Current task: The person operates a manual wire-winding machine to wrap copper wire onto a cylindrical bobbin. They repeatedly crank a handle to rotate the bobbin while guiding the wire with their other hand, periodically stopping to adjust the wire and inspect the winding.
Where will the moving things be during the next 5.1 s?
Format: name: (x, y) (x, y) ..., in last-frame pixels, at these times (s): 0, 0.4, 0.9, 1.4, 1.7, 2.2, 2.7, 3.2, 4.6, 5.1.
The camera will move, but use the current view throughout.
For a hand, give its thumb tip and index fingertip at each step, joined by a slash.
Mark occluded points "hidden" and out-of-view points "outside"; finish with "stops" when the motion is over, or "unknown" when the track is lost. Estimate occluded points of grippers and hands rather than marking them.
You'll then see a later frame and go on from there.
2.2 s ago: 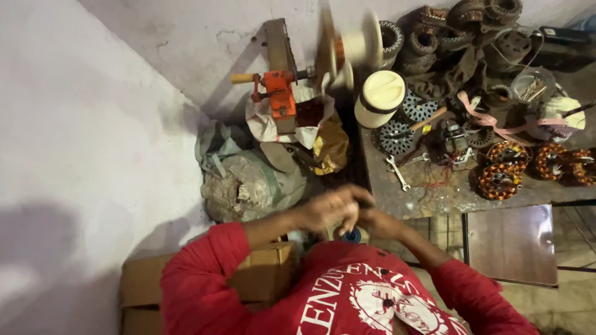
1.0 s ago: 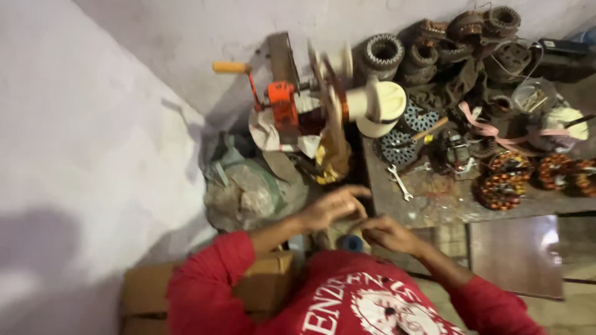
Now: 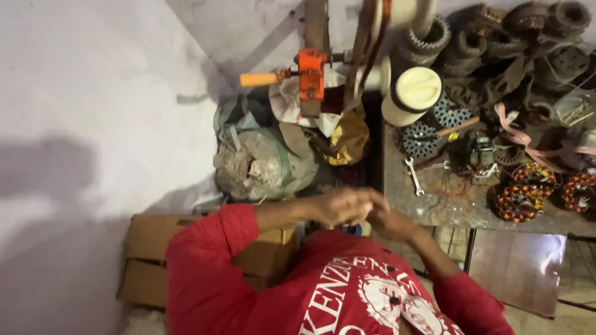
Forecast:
wooden winding arm with white bobbins and copper coil: (371, 51) (371, 51) (371, 51) (363, 64) (363, 61) (362, 61) (357, 64) (356, 51) (375, 44) (364, 65)
left hand: (361, 218)/(377, 218) (362, 204)/(379, 203) (370, 227)/(369, 233) (347, 125)/(357, 133) (352, 130)/(357, 129) (350, 128)/(354, 133) (348, 107)/(379, 116) (345, 115)/(365, 129) (326, 99)/(341, 93) (359, 148)/(351, 134)
right hand: (364, 221)/(350, 210) (365, 226)/(352, 216) (371, 219)/(362, 204) (369, 243)/(357, 230) (358, 244)/(351, 231) (362, 229)/(357, 216) (359, 221)/(357, 210) (388, 129)/(408, 101) (373, 218)/(363, 202) (364, 201)/(359, 187)

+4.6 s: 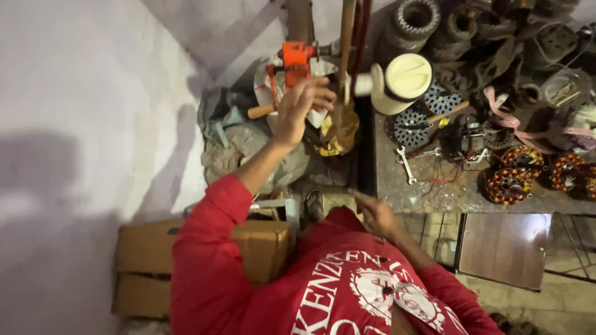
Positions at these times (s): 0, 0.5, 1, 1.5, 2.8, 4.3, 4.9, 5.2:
wooden winding arm with white bobbins and copper coil: (354, 47) (346, 66) (376, 73) (369, 80) (395, 81) (353, 75) stops
bundle of brown wire strands: (424, 150) (424, 150) (424, 150) (448, 165) (492, 163) hidden hidden hidden
left hand: (309, 103)/(324, 94) (346, 148)/(337, 134) (359, 158)/(357, 144) (340, 146)/(343, 150) (449, 181)/(448, 178) (348, 109)/(347, 102) (356, 109)/(351, 107) (340, 101)/(334, 96)
right hand: (364, 215)/(353, 199) (354, 200)/(348, 186) (367, 200)/(373, 179) (448, 159)/(455, 160) (501, 161)/(502, 165) (359, 102)/(353, 101) (359, 113)/(362, 101) (367, 107)/(366, 107)

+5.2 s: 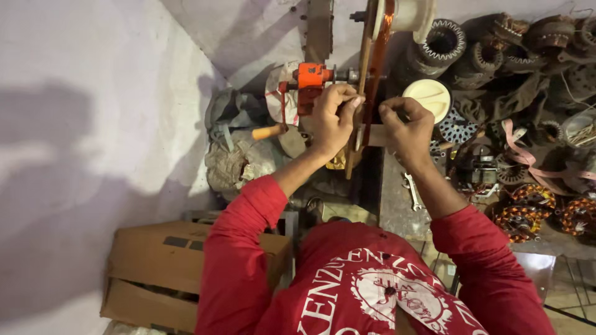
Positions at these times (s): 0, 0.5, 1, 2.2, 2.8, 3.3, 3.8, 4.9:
wooden winding arm with white bobbins and copper coil: (371, 74) (379, 74) (384, 70) (383, 69) (383, 59) (374, 55) (363, 84) (375, 77)
left hand: (356, 99)/(351, 93) (364, 123)/(364, 115) (375, 40)/(361, 16) (379, 37)/(368, 20) (373, 103)/(374, 90) (372, 97)/(369, 90) (373, 104)/(367, 95) (287, 118)/(294, 100)
right hand: (383, 109)/(382, 109) (389, 103)/(390, 103) (384, 104)/(383, 110) (389, 102)/(385, 104) (399, 92)/(393, 96) (380, 89)/(377, 84) (502, 334)/outside (376, 223)/(374, 207)

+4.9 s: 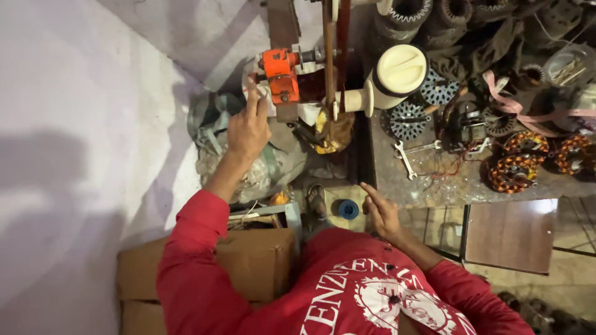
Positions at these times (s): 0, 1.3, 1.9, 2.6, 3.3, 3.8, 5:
crank handle with wooden grip: (244, 126) (230, 30) (246, 99) (228, 94) (226, 49) (226, 49) (239, 107)
wooden winding arm with white bobbins and copper coil: (338, 54) (345, 63) (341, 57) (360, 53) (338, 80) (338, 80) (352, 49)
left hand: (259, 115)/(261, 95) (243, 37)/(248, 23) (272, 95)/(260, 90) (241, 109)/(252, 93) (242, 157)/(158, 142) outside/(229, 334) (251, 119)/(255, 93)

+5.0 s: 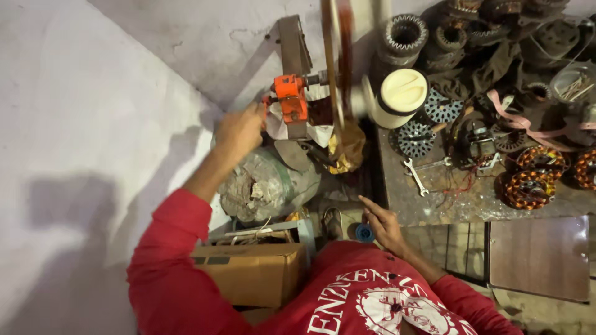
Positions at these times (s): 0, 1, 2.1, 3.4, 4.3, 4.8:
crank handle with wooden grip: (244, 126) (254, 117) (254, 93) (251, 91) (224, 57) (254, 105)
left hand: (257, 137)/(260, 114) (278, 121)/(269, 116) (266, 88)/(263, 81) (268, 90)/(262, 78) (237, 52)/(235, 20) (274, 101)/(264, 94)

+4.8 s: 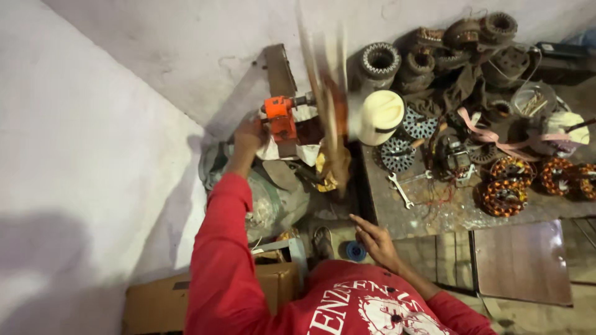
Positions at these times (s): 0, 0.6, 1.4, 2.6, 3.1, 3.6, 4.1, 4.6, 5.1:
crank handle with wooden grip: (249, 130) (225, 123) (250, 148) (247, 134) (228, 144) (230, 87) (252, 155) (226, 124) (228, 92)
left hand: (268, 126)/(258, 120) (240, 116)/(240, 82) (272, 149)/(260, 148) (264, 127)/(258, 123) (245, 138)/(238, 112) (244, 84)/(244, 71) (268, 154)/(260, 147) (240, 117)/(241, 90) (246, 90)/(243, 75)

